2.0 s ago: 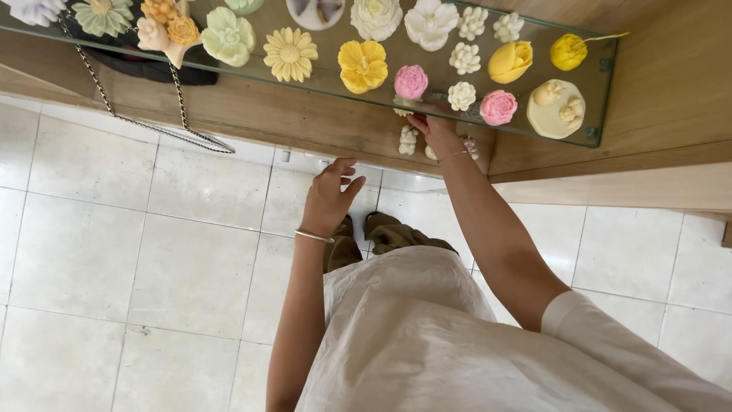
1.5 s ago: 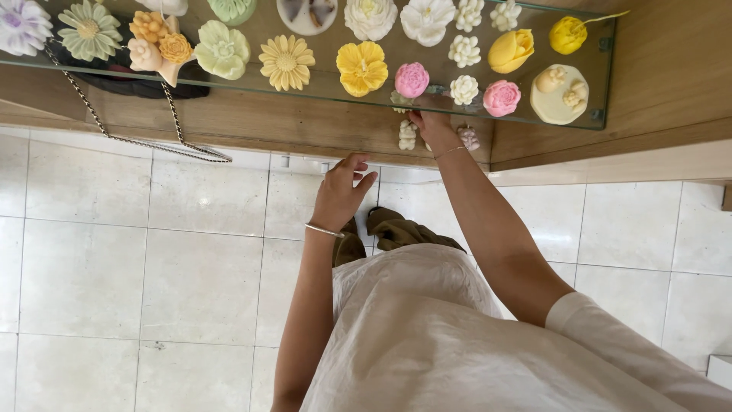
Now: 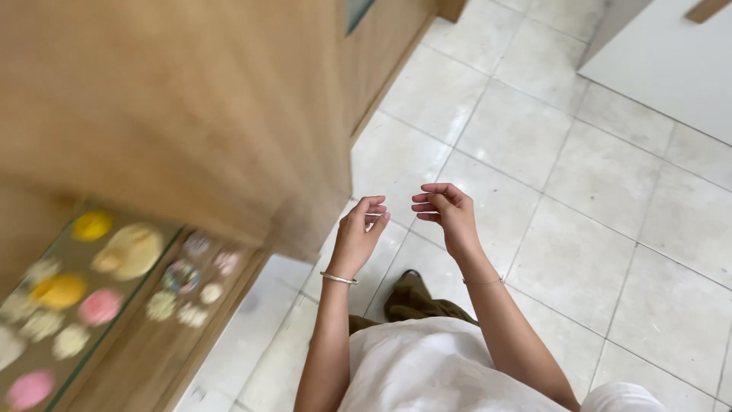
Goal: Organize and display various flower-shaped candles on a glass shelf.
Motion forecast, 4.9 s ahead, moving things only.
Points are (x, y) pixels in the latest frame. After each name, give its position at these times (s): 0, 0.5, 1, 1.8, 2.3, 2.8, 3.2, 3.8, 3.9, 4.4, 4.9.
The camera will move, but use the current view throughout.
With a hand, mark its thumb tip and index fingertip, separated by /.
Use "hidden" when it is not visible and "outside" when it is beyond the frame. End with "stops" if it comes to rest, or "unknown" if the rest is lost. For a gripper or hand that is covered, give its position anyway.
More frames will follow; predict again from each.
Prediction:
left hand: (388, 214)/(383, 200) (528, 130)/(524, 117) outside outside outside outside outside outside outside outside outside
right hand: (434, 195)/(424, 190) (569, 127)/(559, 122) (636, 6)/(629, 3) outside outside outside outside outside outside outside outside

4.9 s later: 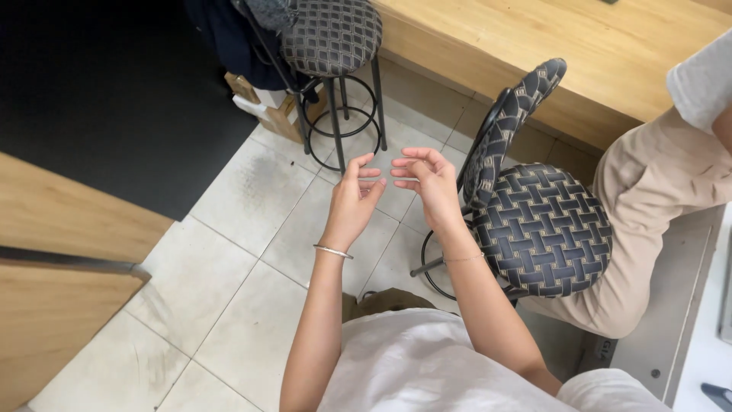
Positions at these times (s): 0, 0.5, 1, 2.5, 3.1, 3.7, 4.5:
left hand: (384, 181)/(371, 154) (399, 60)/(394, 38) outside outside outside outside outside
right hand: (413, 161)/(405, 151) (421, 59)/(424, 51) outside outside outside outside outside

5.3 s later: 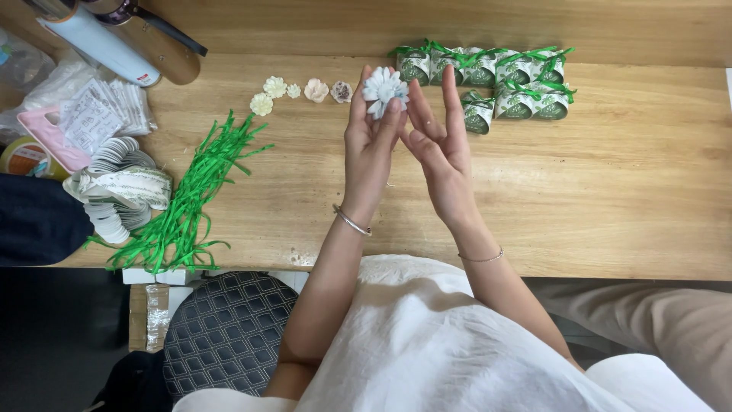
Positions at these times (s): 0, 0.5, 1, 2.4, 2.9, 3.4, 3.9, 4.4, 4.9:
blue and white daisy candle: (384, 93) (392, 94) (394, 102) (417, 112) (381, 120) (363, 140) (309, 244) outside outside
left hand: (394, 103)/(369, 65) (386, 109)/(375, 78) (410, 137)/(377, 79) (407, 133)/(416, 122) (382, 139)/(380, 116) (373, 171)/(332, 128) (346, 261)/(271, 258) outside outside
right hand: (415, 137)/(452, 71) (438, 128)/(467, 63) (464, 108)/(473, 71) (445, 123)/(436, 102) (411, 139)/(409, 105) (395, 134)/(371, 108) (333, 216)/(297, 214) outside outside

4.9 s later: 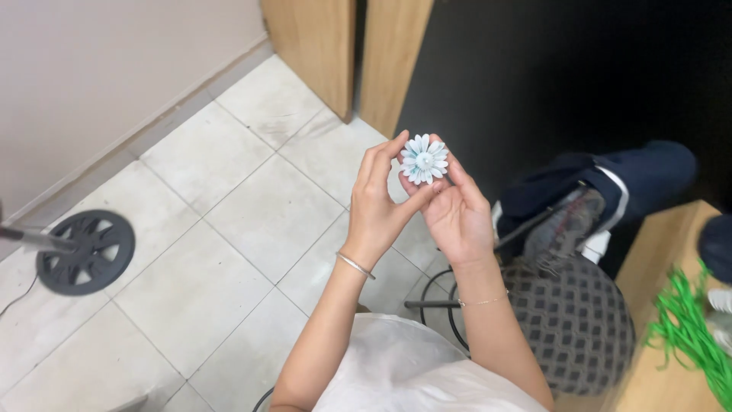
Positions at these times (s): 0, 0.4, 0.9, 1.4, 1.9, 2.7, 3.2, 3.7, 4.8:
blue and white daisy candle: (423, 159) (221, 132) outside outside outside outside hidden hidden hidden
left hand: (437, 186)/(405, 133) (245, 146)/(185, 119) (5, 131)/outside outside outside outside unknown
right hand: (457, 162)/(431, 137) (248, 117)/(219, 113) outside outside outside outside unknown

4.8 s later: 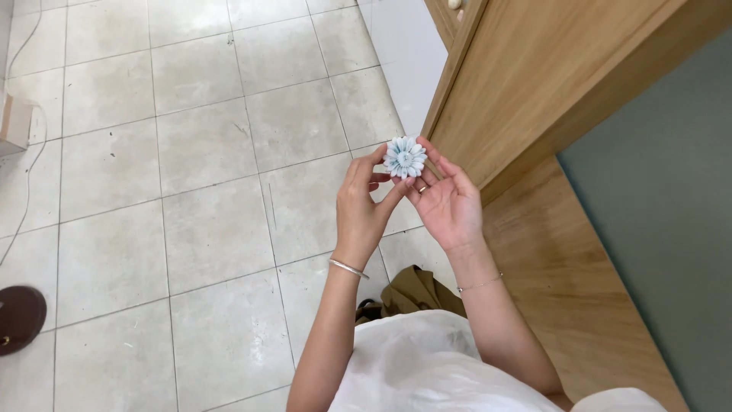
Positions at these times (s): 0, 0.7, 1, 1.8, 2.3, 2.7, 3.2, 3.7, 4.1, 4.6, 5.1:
blue and white daisy candle: (404, 158) outside outside outside outside hidden hidden hidden outside outside hidden
left hand: (411, 182)/(386, 145) outside outside outside outside outside outside outside outside (428, 74)/(432, 77) (437, 227)/(441, 233)
right hand: (447, 159)/(420, 139) outside outside outside outside outside outside outside outside (416, 113)/(426, 114) (386, 260)/(397, 263)

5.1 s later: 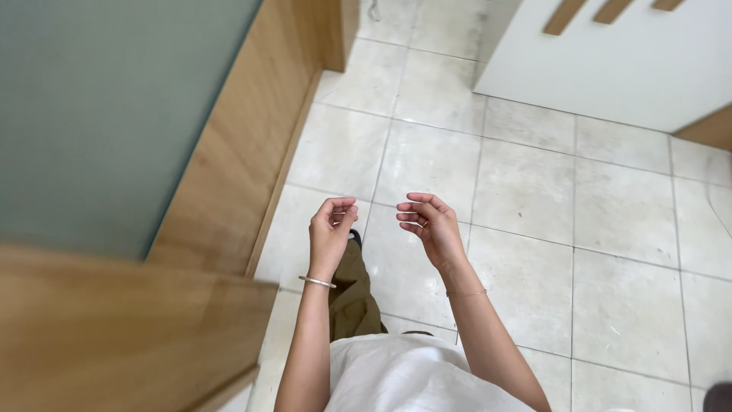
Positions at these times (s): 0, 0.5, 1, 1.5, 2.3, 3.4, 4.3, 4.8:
left hand: (355, 208)/(354, 204) (398, 38)/(397, 38) outside outside outside outside outside outside
right hand: (418, 202)/(409, 197) (447, 46)/(440, 42) outside outside outside outside outside outside

